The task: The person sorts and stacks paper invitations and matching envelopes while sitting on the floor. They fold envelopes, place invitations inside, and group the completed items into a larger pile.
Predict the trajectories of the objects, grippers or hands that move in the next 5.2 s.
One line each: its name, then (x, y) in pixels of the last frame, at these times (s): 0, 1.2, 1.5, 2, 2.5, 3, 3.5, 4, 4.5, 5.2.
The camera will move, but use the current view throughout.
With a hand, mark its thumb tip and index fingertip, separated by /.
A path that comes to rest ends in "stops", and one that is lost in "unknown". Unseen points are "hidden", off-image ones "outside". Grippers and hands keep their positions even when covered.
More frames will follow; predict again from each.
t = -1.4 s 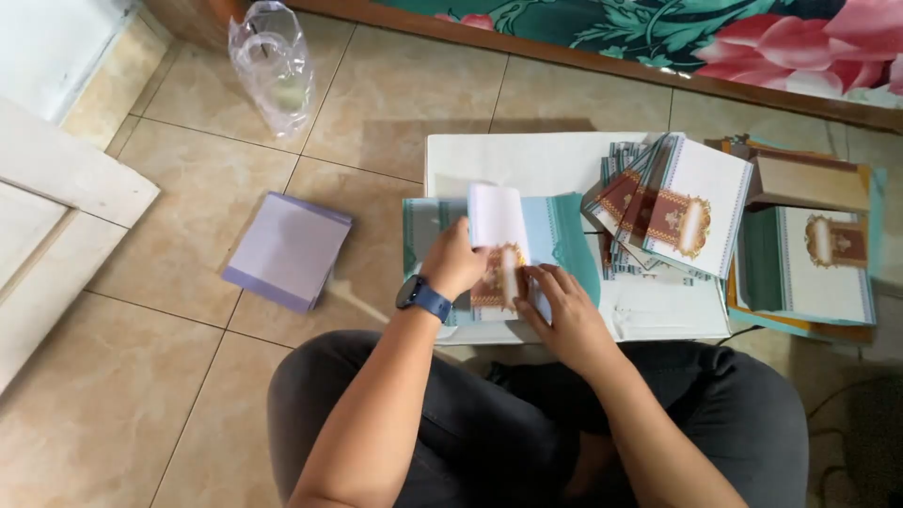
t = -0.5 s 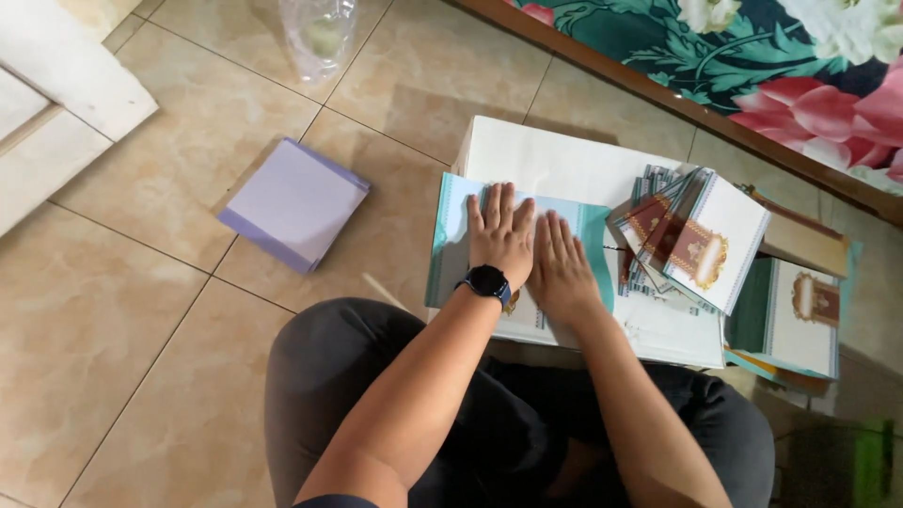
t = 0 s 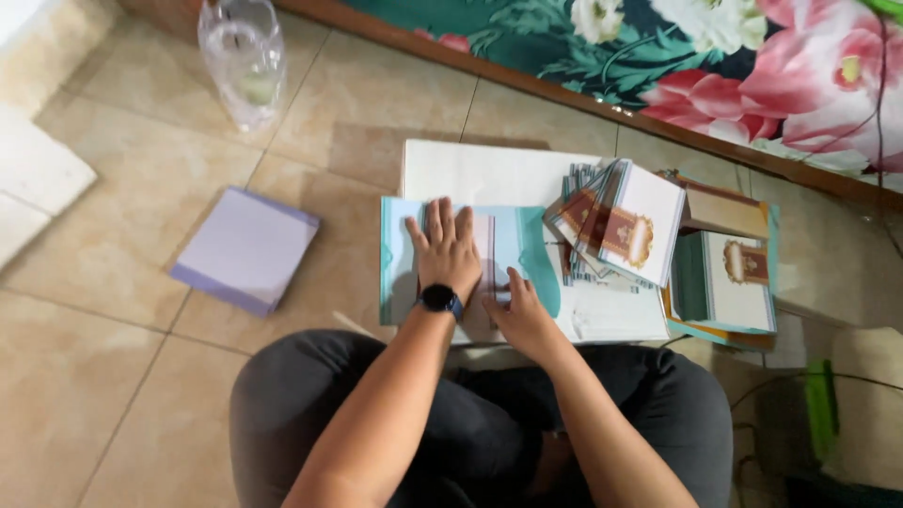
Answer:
teal and white invitation card with brown band: (457, 272) (464, 289) (661, 228) (654, 232) stops
left hand: (470, 240)/(468, 209) (481, 211)/(470, 210) (539, 279)/(537, 250) (530, 284)/(528, 246) (544, 333)/(535, 271) (541, 327)/(532, 280) (514, 267)/(537, 235) (508, 269)/(533, 247) (519, 272)/(511, 257) (510, 268)/(507, 249)
right hand: (485, 300)/(511, 269) (489, 293)/(496, 268) (691, 232)/(719, 213) (527, 294)/(555, 280) (561, 277)/(560, 270) (554, 288)/(558, 274) (546, 293)/(546, 279) (560, 279)/(562, 264) (536, 306)/(527, 275) (525, 337)/(530, 312)

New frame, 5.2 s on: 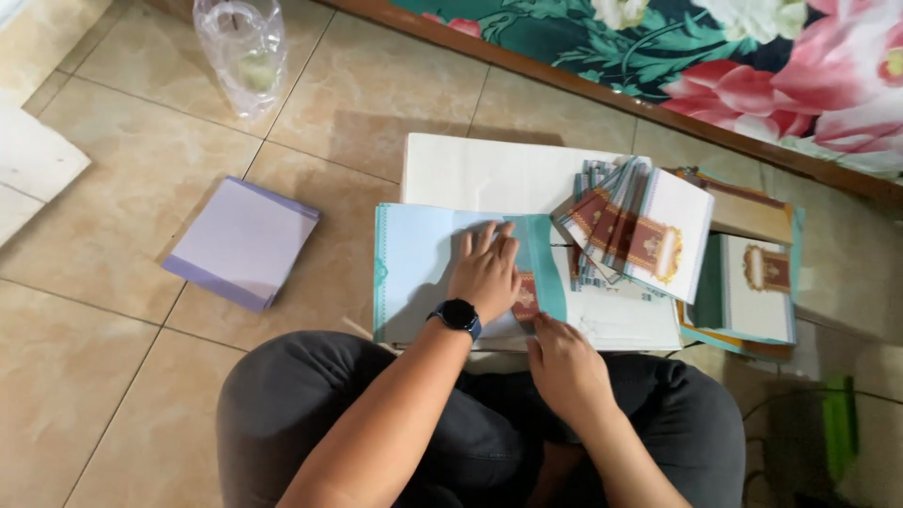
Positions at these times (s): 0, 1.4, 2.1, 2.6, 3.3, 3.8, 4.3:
teal and white invitation card with brown band: (457, 277) (459, 277) (488, 267) (460, 277) (461, 281) (532, 239) (677, 231)
left hand: (515, 270)/(513, 249) (536, 278)/(536, 252) (466, 246)/(452, 224) (480, 245)/(475, 212) (477, 236)/(463, 205) (493, 216)/(461, 177) (544, 295)/(543, 257)
right hand: (529, 344)/(535, 317) (536, 300)/(541, 280) (491, 334)/(492, 290) (490, 305)/(492, 265) (491, 317)/(503, 291) (582, 280)/(579, 280) (699, 269)/(740, 250)

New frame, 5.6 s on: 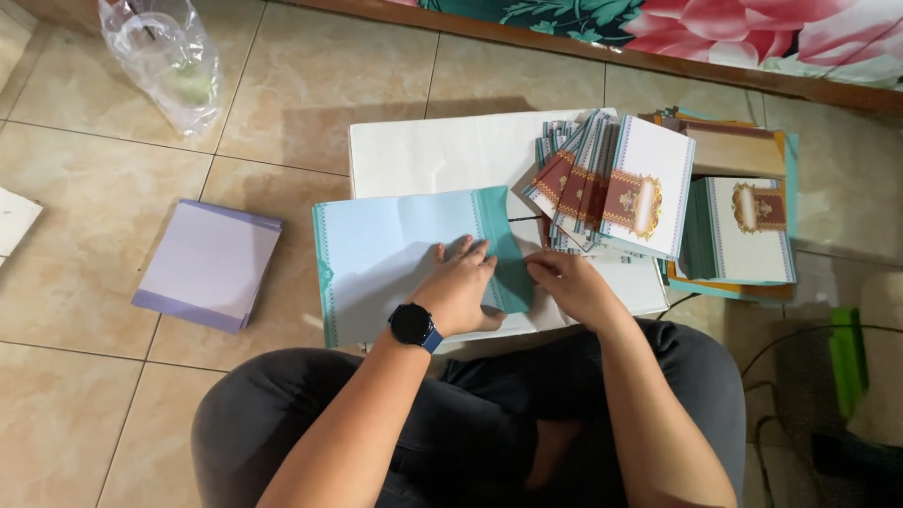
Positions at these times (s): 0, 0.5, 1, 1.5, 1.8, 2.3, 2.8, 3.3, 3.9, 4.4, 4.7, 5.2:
teal and white invitation card with brown band: (422, 264) (421, 261) (421, 261) (420, 264) (412, 267) (405, 266) (404, 265) (406, 267) (415, 265) (455, 241) (444, 249) (428, 265)
left hand: (504, 319)/(494, 261) (518, 300)/(526, 249) (487, 290)/(523, 252) (485, 279)/(501, 255) (476, 257)/(472, 242) (465, 254)/(465, 214) (466, 249)/(462, 211) (482, 249)/(465, 252) (496, 254)/(485, 250) (489, 218)/(475, 232) (438, 243)/(407, 217) (445, 238)/(424, 201)
right hand: (530, 262)/(525, 257) (526, 271)/(524, 254) (526, 270)/(525, 253) (523, 267)/(520, 260) (493, 289)/(482, 253) (495, 291)/(479, 245) (477, 283)/(493, 275) (488, 292)/(495, 275) (496, 294)/(500, 270) (525, 277)/(520, 253) (461, 308)/(457, 281) (476, 293)/(470, 250)

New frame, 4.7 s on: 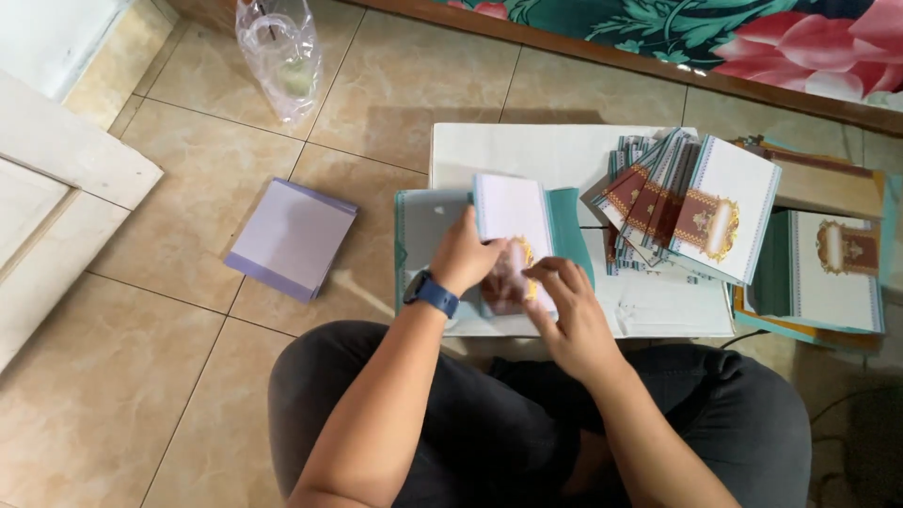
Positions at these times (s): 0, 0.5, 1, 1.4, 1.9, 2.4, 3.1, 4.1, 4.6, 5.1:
teal and white invitation card with brown band: (514, 244) (496, 259) (500, 262) (502, 258) (509, 253) (544, 235) (728, 209) stops
left hand: (505, 240)/(477, 214) (512, 237)/(496, 200) (506, 235)/(495, 199) (502, 230)/(485, 192) (498, 236)/(467, 194) (515, 212)/(514, 209) (567, 276)/(566, 238) (566, 309)/(566, 250) (549, 292)/(574, 231) (538, 258)/(533, 252)
right hand: (524, 301)/(522, 276) (533, 294)/(532, 252) (525, 338)/(538, 287) (527, 275)/(545, 266) (543, 270)/(552, 262) (556, 263)/(555, 249) (738, 235)/(797, 224) (590, 262)/(587, 257) (585, 278)/(570, 264) (549, 292)/(542, 285)

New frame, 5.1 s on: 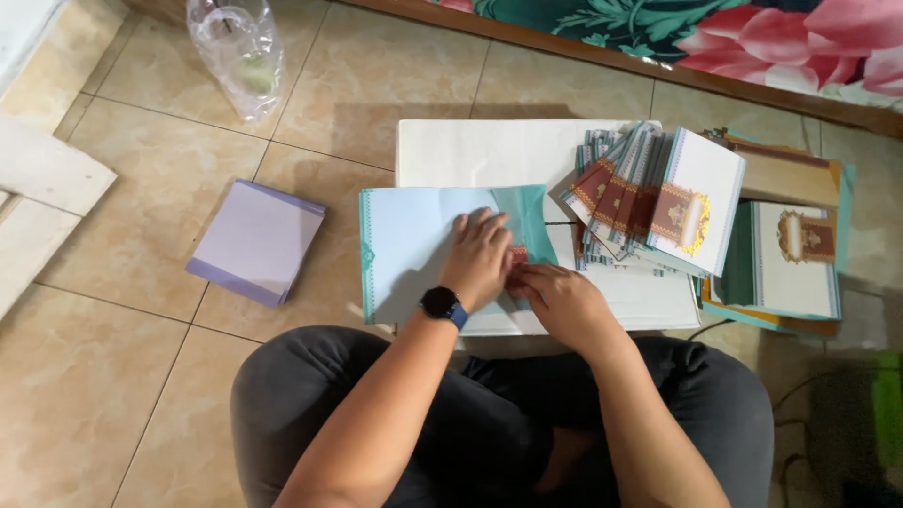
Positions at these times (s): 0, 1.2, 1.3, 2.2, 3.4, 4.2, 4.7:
teal and white invitation card with brown band: (449, 255) (443, 257) (446, 255) (487, 256) (562, 212) (701, 193) (700, 221)
stack of folded invitations: (649, 196) (649, 196) (649, 196) (649, 196) (649, 196) (660, 196) (684, 218)
left hand: (509, 254)/(505, 248) (502, 243)/(497, 208) (505, 231)/(501, 205) (502, 244)/(496, 206) (504, 217)/(476, 176) (631, 186)/(588, 171) (660, 207)/(591, 197)
right hand: (521, 289)/(514, 281) (512, 290)/(527, 277) (515, 291)/(525, 279) (512, 292)/(519, 249) (605, 259)/(602, 259) (702, 232)/(715, 218) (711, 251)/(728, 242)

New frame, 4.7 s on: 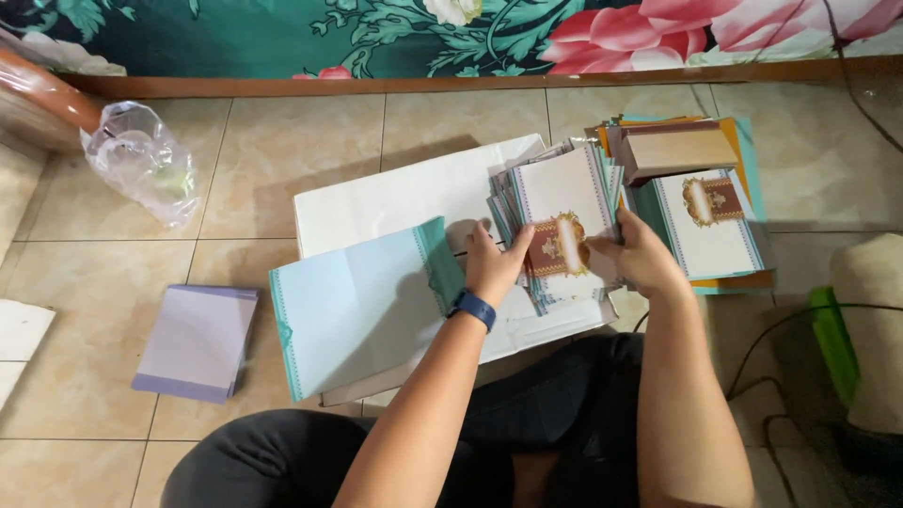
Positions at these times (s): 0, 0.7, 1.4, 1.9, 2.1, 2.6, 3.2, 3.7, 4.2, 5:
stack of folded invitations: (560, 224) (542, 232) (533, 233) (533, 239) (535, 245) (533, 235) (517, 266) (504, 216) (540, 240) (711, 187)
left hand: (532, 221)/(483, 222) (525, 239)/(491, 199) (518, 257)/(487, 194) (501, 256)/(472, 189) (510, 251)/(489, 203) (520, 248)/(482, 210) (495, 267)/(505, 256) (514, 245)/(490, 197) (519, 260)/(500, 223) (690, 246)/(647, 226)
right hand: (590, 250)/(602, 238) (565, 250)/(580, 210) (557, 263)/(575, 216) (544, 266)/(556, 227) (548, 262)/(557, 230) (544, 249)/(560, 229) (552, 288)/(545, 258) (540, 254)/(546, 235) (551, 253)/(564, 228) (731, 246)/(749, 208)

